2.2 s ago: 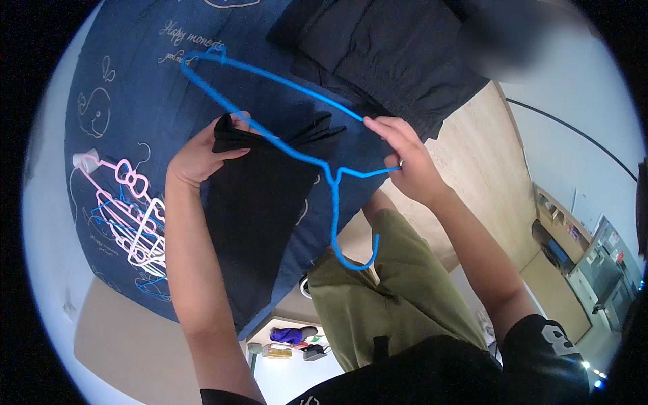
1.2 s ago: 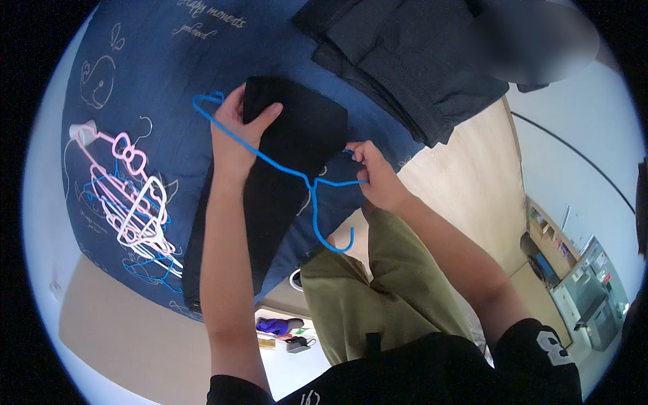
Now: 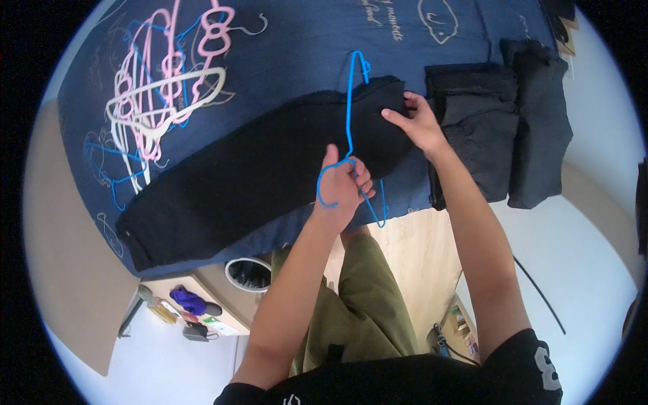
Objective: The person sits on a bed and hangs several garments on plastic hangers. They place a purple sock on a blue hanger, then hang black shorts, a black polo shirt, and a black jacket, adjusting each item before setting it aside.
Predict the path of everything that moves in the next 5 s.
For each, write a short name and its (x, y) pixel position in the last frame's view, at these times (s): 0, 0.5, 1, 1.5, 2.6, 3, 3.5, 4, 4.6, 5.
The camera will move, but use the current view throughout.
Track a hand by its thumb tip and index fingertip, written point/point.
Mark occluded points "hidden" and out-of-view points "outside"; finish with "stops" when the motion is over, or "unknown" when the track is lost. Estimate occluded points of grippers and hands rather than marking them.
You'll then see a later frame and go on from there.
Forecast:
blue plastic hanger: (350, 144) (350, 155) (259, 198) (204, 217) (185, 234) (115, 324) hidden hidden hidden hidden
black trousers: (268, 172) (251, 181) (251, 185) (254, 193) (202, 204) (123, 267) hidden hidden hidden hidden
left hand: (329, 146)/(357, 173) (356, 164)/(362, 186) (280, 213)/(283, 228) (218, 226)/(223, 243) (202, 242)/(212, 259) (139, 329)/(164, 346) unknown
right hand: (383, 113)/(405, 95) (399, 126)/(403, 121) (428, 130)/(430, 113) (497, 164)/(503, 133) (318, 190)/(321, 168) (197, 378)/(168, 345) unknown

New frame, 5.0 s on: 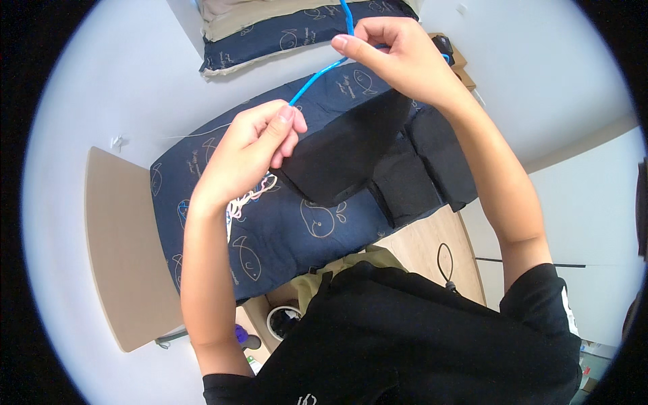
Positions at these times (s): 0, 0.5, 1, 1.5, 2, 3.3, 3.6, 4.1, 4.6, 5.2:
blue plastic hanger: (342, 61) (378, 79) (348, 64) (413, 33) (395, 73) (388, 93) stops
black trousers: (344, 154) (346, 150) (326, 122) (363, 106) (345, 117) (344, 128) stops
white plastic hanger: (253, 192) (253, 192) (253, 192) (253, 192) (253, 192) (253, 192) (253, 192) (249, 189) (293, 185) (441, 201)
left hand: (296, 110)/(304, 134) (394, 148)/(404, 151) (325, 205)/(335, 218) (319, 182)/(326, 176) (311, 154)/(310, 154) (325, 168)/(316, 155) (276, 209)/(263, 209) (262, 197)/(264, 199) (304, 231)/(303, 231) (383, 219)/(375, 209)
right hand: (334, 47)/(360, 60) (373, 88)/(377, 103) (367, 68)/(365, 85) (428, 36)/(424, 45) (399, 73)/(398, 78) (368, 138)/(372, 127) (362, 172)/(364, 158) (335, 254)/(337, 238) (326, 244)/(338, 208) (417, 245)/(434, 232)

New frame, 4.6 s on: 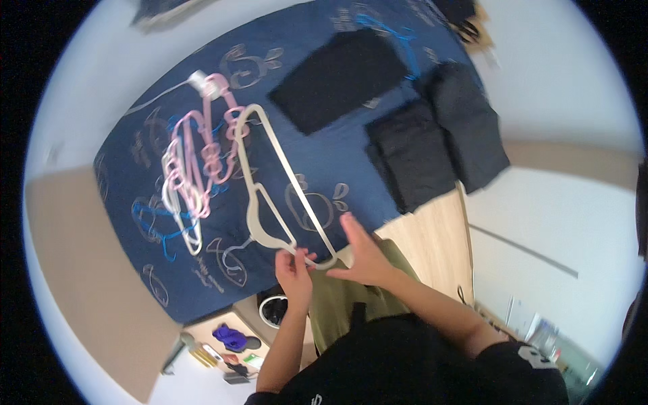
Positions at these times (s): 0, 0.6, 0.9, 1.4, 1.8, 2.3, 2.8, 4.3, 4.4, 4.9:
white plastic hanger: (278, 192) (474, 202) (491, 217) (548, 147) hidden hidden (364, 204) (492, 36) (498, 32) (624, 232)
black drawstring shorts: (413, 157) (413, 157) (410, 156) (490, 172) (586, 223) (454, 288) (324, 322) (315, 171) (309, 172) (305, 376)
left hand: (300, 250)/(298, 248) (391, 208)/(381, 194) (389, 176)/(367, 174) (459, 142)/(453, 141) (582, 208)/(582, 182) (314, 265)/(297, 229) (141, 384)/(84, 315) (57, 138)/(101, 124) (51, 112)/(96, 96) unknown
right hand: (333, 268)/(345, 218) (435, 253)/(451, 231) (459, 263)/(469, 241) (493, 195)/(497, 181) (605, 215)/(588, 133) (593, 170)/(549, 109) (382, 219)/(377, 193) (470, 87)/(468, 88) (485, 95)/(466, 73) (575, 212)/(546, 171)

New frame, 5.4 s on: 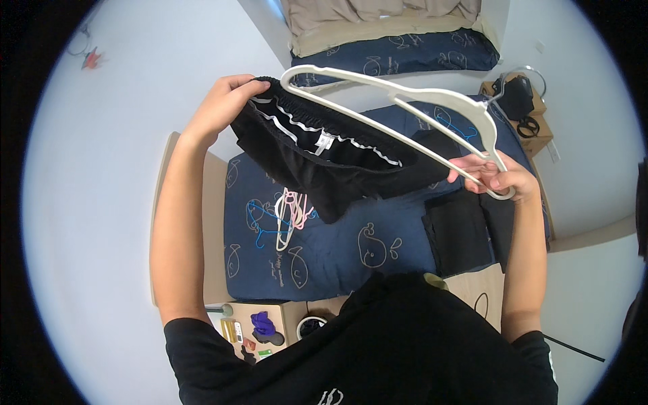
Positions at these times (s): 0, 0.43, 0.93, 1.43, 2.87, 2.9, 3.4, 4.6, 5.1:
white plastic hanger: (415, 113) (387, 122) (324, 127) (322, 103) (269, 130) (270, 129) (313, 94) (353, 66) (390, 70)
black drawstring shorts: (329, 162) (323, 161) (304, 172) (273, 151) (325, 186) (326, 183) (322, 162) (355, 145) (365, 141)
left hand: (265, 83)/(268, 93) (288, 80)/(283, 92) (336, 49)/(312, 75) (231, 46)/(214, 47) (190, 123)/(181, 142) (195, 123)/(185, 141) (225, 106)/(213, 129) (266, 108)/(249, 104) (237, 96)/(243, 100)
right hand: (493, 189)/(453, 162) (464, 179)/(425, 161) (398, 186)/(364, 164) (389, 192)/(344, 164) (417, 193)/(432, 171) (416, 188)/(431, 168) (408, 133)/(411, 100) (448, 112)/(440, 112) (485, 128)/(478, 127)

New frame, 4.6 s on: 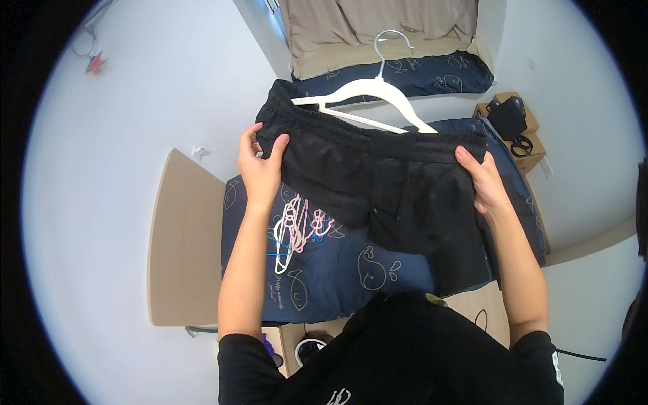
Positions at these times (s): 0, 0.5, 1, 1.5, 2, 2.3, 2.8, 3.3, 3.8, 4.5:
white plastic hanger: (370, 101) (408, 107) (406, 142) (428, 142) (426, 104) (440, 108) (443, 113) (396, 178) (406, 110) (451, 164)
black drawstring shorts: (370, 177) (377, 176) (386, 215) (409, 214) (402, 187) (399, 185) (415, 181) (387, 220) (390, 175) (406, 176)
left hand: (281, 136)/(263, 130) (254, 122)/(258, 127) (304, 154)/(306, 155) (320, 167)/(316, 170) (287, 129)/(304, 137) (312, 115)/(322, 129) (336, 165)/(325, 161) (313, 228)/(310, 224) (322, 338)/(319, 339) (354, 364)/(354, 368)
right hand: (455, 148)/(447, 147) (488, 161)/(481, 160) (480, 173)/(479, 166) (502, 161)/(501, 164) (514, 125)/(510, 131) (439, 86)/(447, 87) (449, 66)/(463, 96) (416, 154)/(425, 170) (415, 102)/(411, 109) (456, 180)/(459, 178)

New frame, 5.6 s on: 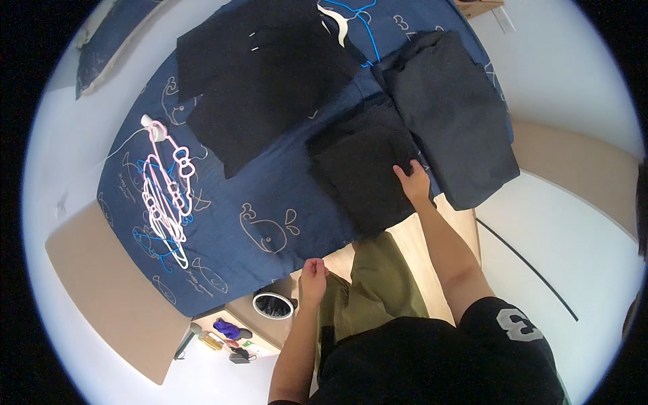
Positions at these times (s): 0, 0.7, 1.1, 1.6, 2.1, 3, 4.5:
black polo shirt: (367, 167) (363, 211) (280, 304) (173, 385) outside (170, 395) (244, 217)
left hand: (320, 259)/(322, 262) (316, 240)/(317, 224) (242, 296)/(252, 285) (149, 396)/(130, 370) outside outside (228, 233)/(212, 224)
right hand: (397, 168)/(410, 161) (340, 287)/(347, 281) (322, 346)/(333, 341) (267, 302)/(262, 287) (236, 333)/(216, 292) (221, 357)/(214, 350) (260, 200)/(248, 183)

